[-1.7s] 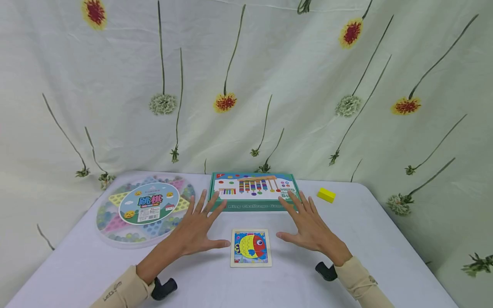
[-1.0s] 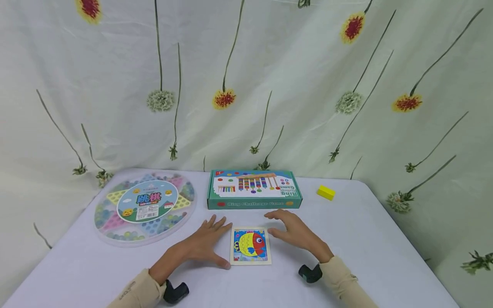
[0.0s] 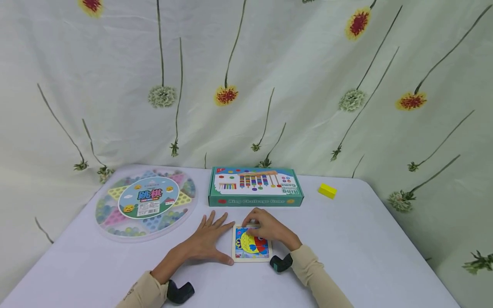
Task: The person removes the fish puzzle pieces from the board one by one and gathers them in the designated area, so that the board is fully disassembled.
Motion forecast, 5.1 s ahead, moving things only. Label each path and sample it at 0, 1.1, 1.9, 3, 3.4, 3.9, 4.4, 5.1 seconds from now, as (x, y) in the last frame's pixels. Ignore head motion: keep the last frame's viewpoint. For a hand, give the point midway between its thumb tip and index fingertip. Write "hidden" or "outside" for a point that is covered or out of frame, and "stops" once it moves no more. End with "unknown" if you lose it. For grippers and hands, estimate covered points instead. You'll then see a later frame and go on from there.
blue corner puzzle piece: (240, 232) (240, 231) (240, 231) (240, 231) (242, 227) (258, 220) (279, 224) (284, 230)
right hand: (235, 230) (236, 229) (236, 229) (232, 227) (234, 222) (251, 215) (271, 219) (278, 224)

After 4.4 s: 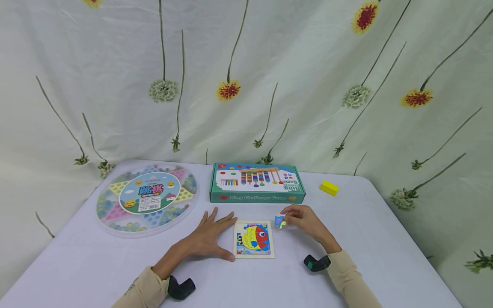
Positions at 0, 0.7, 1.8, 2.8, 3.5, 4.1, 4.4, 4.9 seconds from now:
right hand: (273, 216) (279, 221) (278, 222) (240, 227) (239, 229) (242, 228) stops

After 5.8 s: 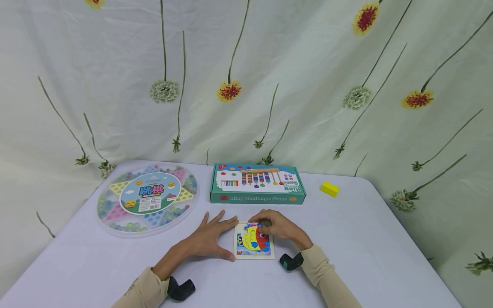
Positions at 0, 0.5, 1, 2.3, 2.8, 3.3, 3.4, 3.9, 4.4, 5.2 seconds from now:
yellow, red and blue puzzle piece: (253, 228) (253, 227) (253, 226) (282, 217) (301, 225) (301, 228) stops
right hand: (243, 226) (244, 225) (246, 225) (276, 215) (294, 220) (295, 225) (295, 225) (294, 224) (281, 218) (248, 228)

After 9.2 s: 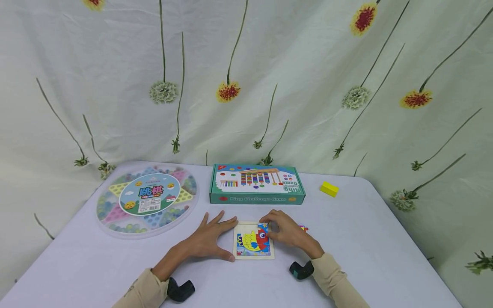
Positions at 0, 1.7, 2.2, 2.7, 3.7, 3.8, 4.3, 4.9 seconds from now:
blue and red corner puzzle piece: (263, 228) (293, 216) (314, 221) (316, 227) stops
right hand: (253, 229) (281, 216) (303, 219) (306, 226) (306, 228) (306, 228) (306, 228) (298, 221)

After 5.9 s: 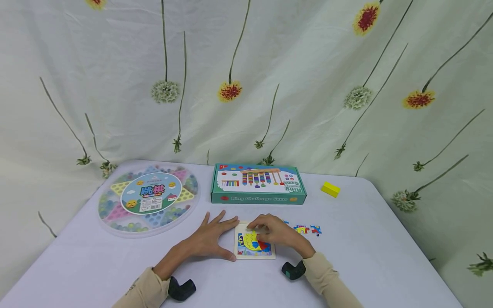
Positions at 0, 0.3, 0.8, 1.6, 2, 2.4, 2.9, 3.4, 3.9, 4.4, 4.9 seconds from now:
yellow fish tail puzzle piece: (244, 240) (244, 240) (244, 240) (245, 238) (244, 238) (244, 239) (244, 239) (245, 239) (246, 236) (258, 233) (277, 233)
right hand: (242, 232) (241, 235) (241, 237) (241, 236) (239, 236) (239, 237) (239, 237) (239, 237) (240, 235) (252, 232) (272, 232)

